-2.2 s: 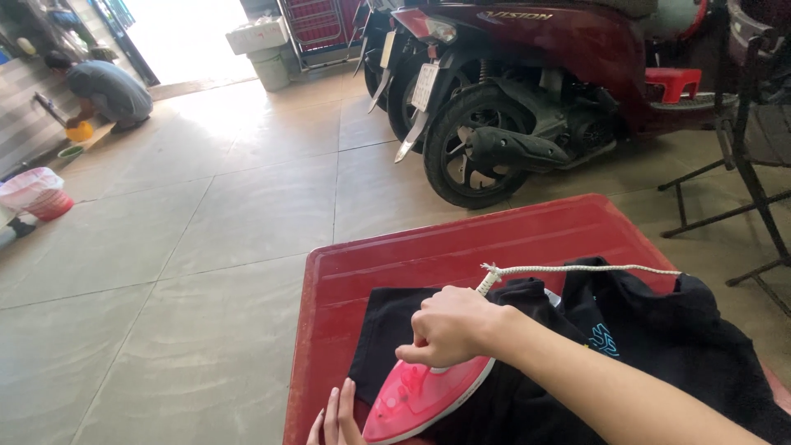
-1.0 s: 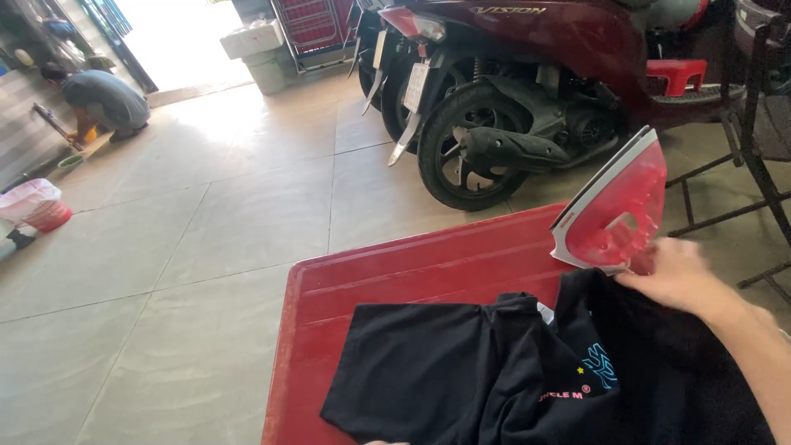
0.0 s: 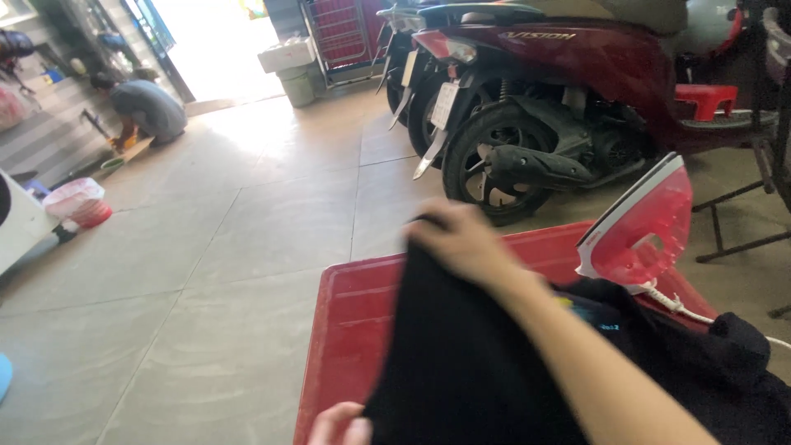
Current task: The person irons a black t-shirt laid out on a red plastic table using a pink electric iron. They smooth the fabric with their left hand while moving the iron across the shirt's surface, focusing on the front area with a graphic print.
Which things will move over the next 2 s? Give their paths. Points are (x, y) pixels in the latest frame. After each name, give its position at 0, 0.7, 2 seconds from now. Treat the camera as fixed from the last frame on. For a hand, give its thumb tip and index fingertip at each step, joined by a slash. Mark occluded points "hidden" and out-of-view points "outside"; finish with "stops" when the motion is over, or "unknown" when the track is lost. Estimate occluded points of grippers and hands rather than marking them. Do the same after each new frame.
black printed t-shirt: (538, 358) (549, 378) (553, 374)
left hand: (347, 420)/(348, 407) (419, 380)/(405, 339) (382, 317)/(370, 318)
right hand: (405, 235)/(412, 243) (688, 372)/(701, 320) (606, 315)/(612, 283)

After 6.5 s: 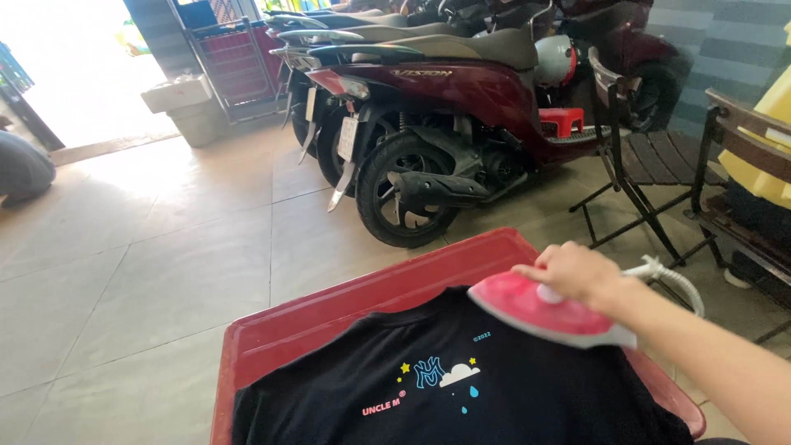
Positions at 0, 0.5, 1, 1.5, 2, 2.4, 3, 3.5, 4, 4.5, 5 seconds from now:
pink electric iron: (550, 309) (533, 349) (489, 355) (486, 316) (436, 342) (406, 345) (402, 348) (412, 344) (401, 350) (387, 357) (372, 366)
right hand: (513, 275)/(539, 291) (508, 340)/(530, 325) (468, 343)/(483, 337) (455, 288)/(488, 296) (415, 325)/(437, 331) (376, 325)/(402, 315) (369, 327)/(393, 312) (380, 314)/(409, 313) (369, 325)/(403, 324) (357, 335)/(389, 326) (341, 350)/(370, 331)

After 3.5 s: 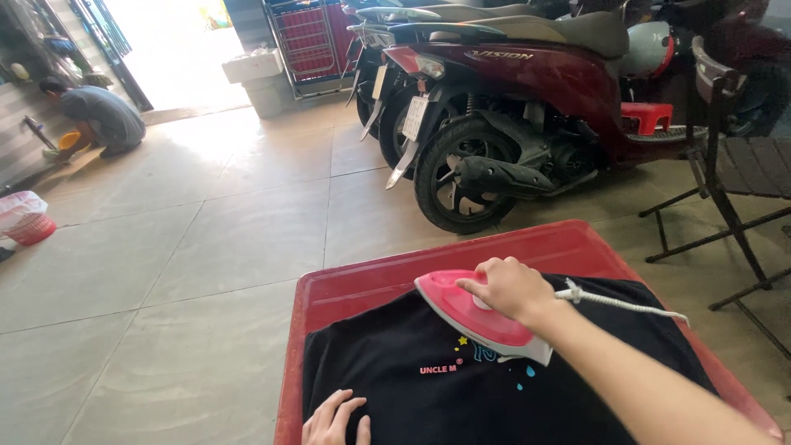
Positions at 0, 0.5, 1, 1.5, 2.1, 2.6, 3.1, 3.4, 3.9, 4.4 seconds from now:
pink electric iron: (482, 315) (471, 319) (457, 324) (442, 330) (417, 337) (401, 359) (393, 354) (381, 350) (388, 354) (400, 352)
left hand: (366, 418)/(362, 400) (366, 418)/(363, 399) (366, 418)/(363, 400) (367, 418)/(363, 399) (341, 416)/(324, 398) (319, 410)/(306, 414) (280, 407)/(281, 398) (297, 414)/(294, 407) (319, 411)/(321, 400) (319, 410)/(320, 400)
right hand: (455, 282)/(480, 287) (443, 292)/(474, 296) (431, 299)/(459, 296) (416, 310)/(441, 298) (389, 311)/(421, 312) (374, 344)/(389, 330) (367, 340)/(388, 326) (350, 338)/(373, 323) (355, 337)/(372, 325) (367, 334)/(386, 322)

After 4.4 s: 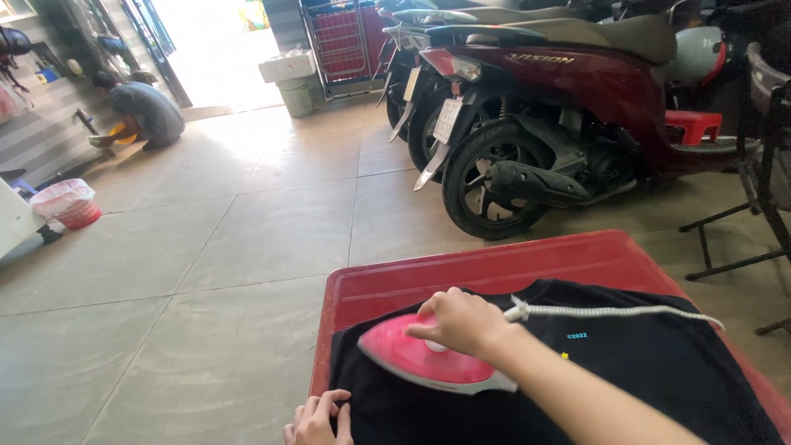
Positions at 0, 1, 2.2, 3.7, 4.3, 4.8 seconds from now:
pink electric iron: (435, 355) (439, 365) (435, 400) (438, 443) outside outside
left hand: (349, 407)/(349, 396) (341, 406)/(339, 384) (333, 409)/(337, 384) (321, 415)/(338, 394) (344, 408)/(338, 392) (342, 410)/(346, 386)
right hand: (404, 334)/(421, 323) (407, 340)/(427, 328) (400, 379)/(423, 363) (411, 432)/(424, 414) outside/(436, 434) outside

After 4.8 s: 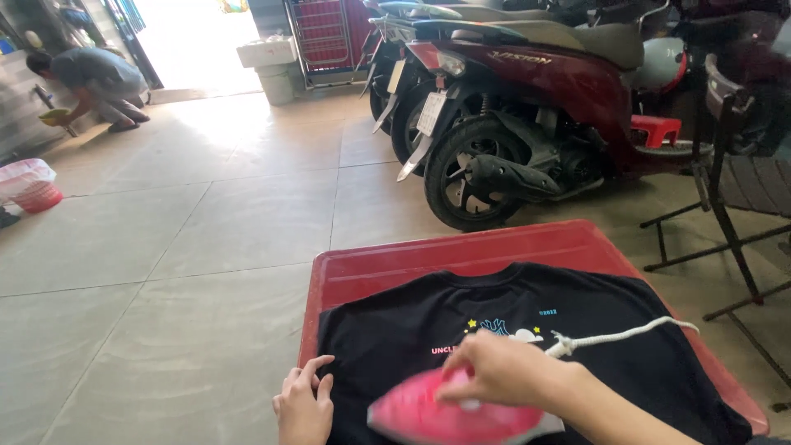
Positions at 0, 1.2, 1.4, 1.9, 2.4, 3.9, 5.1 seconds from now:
pink electric iron: (457, 409) (465, 399) (462, 408) (474, 378) (482, 354) (468, 338) (566, 330)
left hand: (328, 379)/(332, 357) (329, 379)/(331, 357) (329, 379)/(330, 358) (328, 379)/(329, 359) (327, 379)/(329, 359) (328, 380)/(330, 360) (381, 382)/(379, 363)
right hand: (438, 401)/(450, 397) (440, 388)/(449, 375) (442, 399)/(453, 387) (450, 362)/(458, 357) (454, 332)/(465, 322) (443, 308)/(463, 306) (530, 292)/(547, 295)

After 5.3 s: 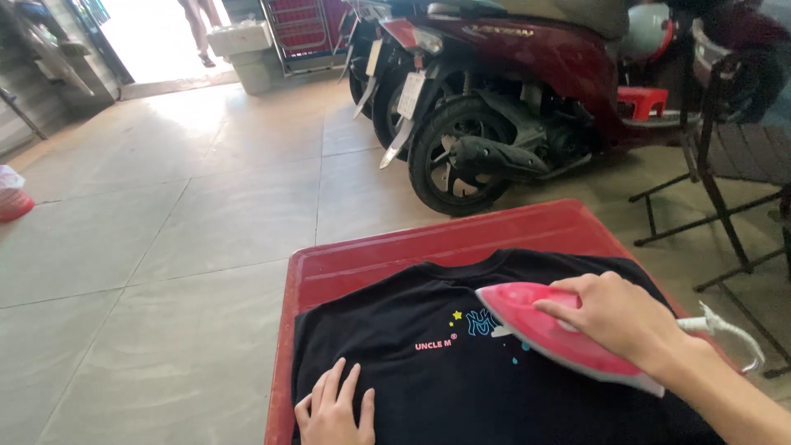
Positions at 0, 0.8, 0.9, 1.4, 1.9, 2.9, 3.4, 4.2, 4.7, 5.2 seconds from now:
pink electric iron: (566, 334) (601, 319) (616, 309) (633, 305) (667, 313) (661, 342) (657, 364) (644, 379) (626, 370) (599, 376)
left hand: (372, 391)/(357, 367) (361, 392)/(334, 352) (358, 390)/(329, 352) (354, 390)/(329, 362) (354, 389)/(330, 362) (354, 390)/(330, 364) (355, 390)/(331, 362) stops
right hand: (538, 307)/(549, 290) (567, 299)/(572, 285) (587, 287)/(591, 275) (602, 281)/(609, 273) (637, 284)/(636, 282) (638, 318)/(637, 300) (637, 348)/(636, 324) (618, 364)/(618, 344) (593, 348)/(599, 330) (571, 360)/(578, 338)

